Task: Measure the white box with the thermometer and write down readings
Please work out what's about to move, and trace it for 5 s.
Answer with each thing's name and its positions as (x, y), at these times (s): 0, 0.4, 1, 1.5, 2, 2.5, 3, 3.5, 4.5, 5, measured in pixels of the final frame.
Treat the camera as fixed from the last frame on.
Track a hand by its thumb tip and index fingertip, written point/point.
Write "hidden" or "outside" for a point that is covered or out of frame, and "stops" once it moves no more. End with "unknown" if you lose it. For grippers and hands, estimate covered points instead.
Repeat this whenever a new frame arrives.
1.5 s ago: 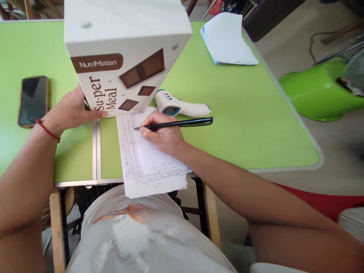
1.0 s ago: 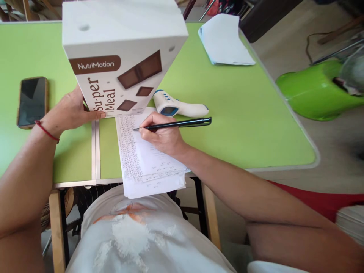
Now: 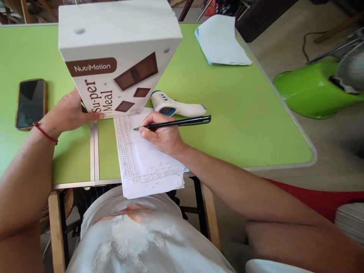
white NutriMotion Super Meal box: (118, 65) (119, 65) (119, 66) (118, 66) (118, 66) (116, 70) (119, 73) (118, 72) (128, 93) (128, 91)
black pen: (172, 124) (172, 125) (173, 124) (174, 123) (182, 128) (162, 143) (144, 152) (156, 142) (165, 140) (165, 140)
white and blue infrared thermometer: (175, 106) (175, 106) (175, 106) (175, 106) (175, 106) (175, 106) (175, 106) (175, 106) (175, 150) (142, 153)
left hand: (106, 118)/(104, 95) (106, 119)/(103, 95) (106, 119)/(103, 96) (106, 119)/(104, 94) (105, 117)/(102, 98) (103, 117)/(100, 102) (103, 117)/(102, 100) (107, 117)/(102, 94) (118, 123)/(111, 103) (117, 121)/(114, 109)
right hand: (141, 129)/(144, 132) (142, 130)/(144, 132) (142, 129)/(144, 132) (143, 128)/(146, 131) (148, 125)/(150, 128) (148, 124)/(142, 125) (158, 129)/(149, 134) (178, 134)/(175, 138) (158, 167)/(145, 145) (133, 169)/(132, 162)

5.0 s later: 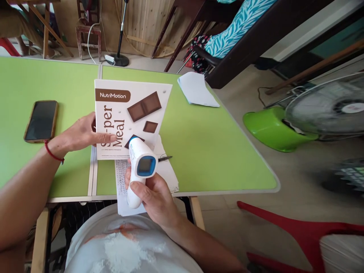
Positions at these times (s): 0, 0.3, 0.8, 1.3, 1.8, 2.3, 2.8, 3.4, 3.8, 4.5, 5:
white NutriMotion Super Meal box: (131, 119) (132, 120) (132, 119) (131, 119) (123, 99) stops
black pen: (159, 160) (159, 160) (159, 160) (159, 160) (159, 160) (159, 160) (171, 143) (161, 150) (161, 151) (163, 150) (164, 149)
white and blue infrared thermometer: (140, 168) (138, 171) (138, 171) (138, 170) (163, 132) stops
left hand: (120, 141)/(118, 131) (119, 142)/(118, 127) (120, 142)/(118, 128) (120, 141)/(115, 127) (113, 126)/(104, 104) (112, 133)/(107, 114) unknown
right hand: (131, 183)/(130, 178) (131, 186)/(128, 180) (131, 186)/(128, 181) (134, 187)/(130, 182) (161, 139)/(161, 125) (162, 156)/(159, 153) (149, 146)/(149, 145) (140, 150)/(144, 154) (139, 151)/(144, 154) (141, 150)/(146, 154) (142, 149)/(147, 153)

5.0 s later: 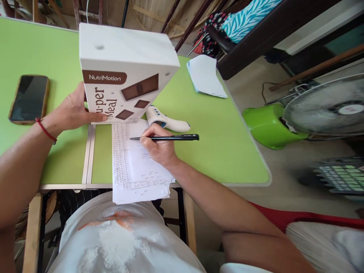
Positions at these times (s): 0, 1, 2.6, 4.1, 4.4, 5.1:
white NutriMotion Super Meal box: (125, 79) (124, 78) (127, 80) hidden (119, 79) (129, 95)
black pen: (165, 138) (167, 138) (149, 141) stops
white and blue infrared thermometer: (166, 121) (166, 121) (166, 121) (161, 119) (231, 101) (139, 151)

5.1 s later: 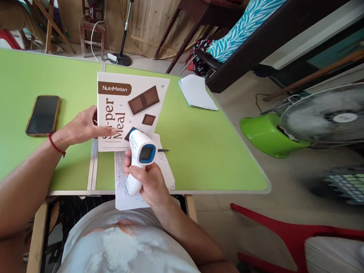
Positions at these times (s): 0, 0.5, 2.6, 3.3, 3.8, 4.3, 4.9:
white NutriMotion Super Meal box: (130, 111) (131, 110) (124, 96) stops
black pen: (160, 150) (160, 150) (179, 124) (162, 151) stops
white and blue infrared thermometer: (139, 157) (140, 157) (161, 132) stops
left hand: (120, 133)/(114, 119) (120, 133)/(114, 117) (112, 131)/(107, 113) unknown
right hand: (128, 167)/(126, 162) (127, 166)/(126, 161) (160, 141)/(163, 142) (139, 150)/(141, 154) stops

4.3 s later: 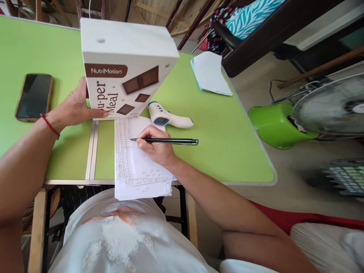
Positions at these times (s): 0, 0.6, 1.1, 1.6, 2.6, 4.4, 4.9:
black pen: (164, 140) (165, 140) (166, 139) (167, 140) (167, 138) (145, 142) (144, 142)
right hand: (139, 139)/(142, 144) (139, 140)/(142, 144) (140, 139)/(143, 142) (140, 139)/(145, 143) (140, 137)/(145, 141) (155, 137)/(152, 140) (166, 123)/(168, 111)

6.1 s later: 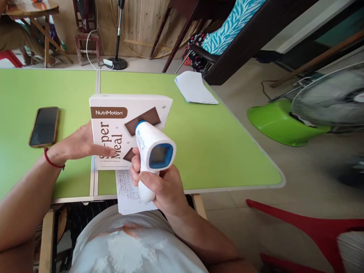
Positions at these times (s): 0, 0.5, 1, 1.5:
right hand: (134, 174)/(137, 163) (129, 168)/(133, 160) (129, 167)/(133, 162) (132, 166)/(134, 156)

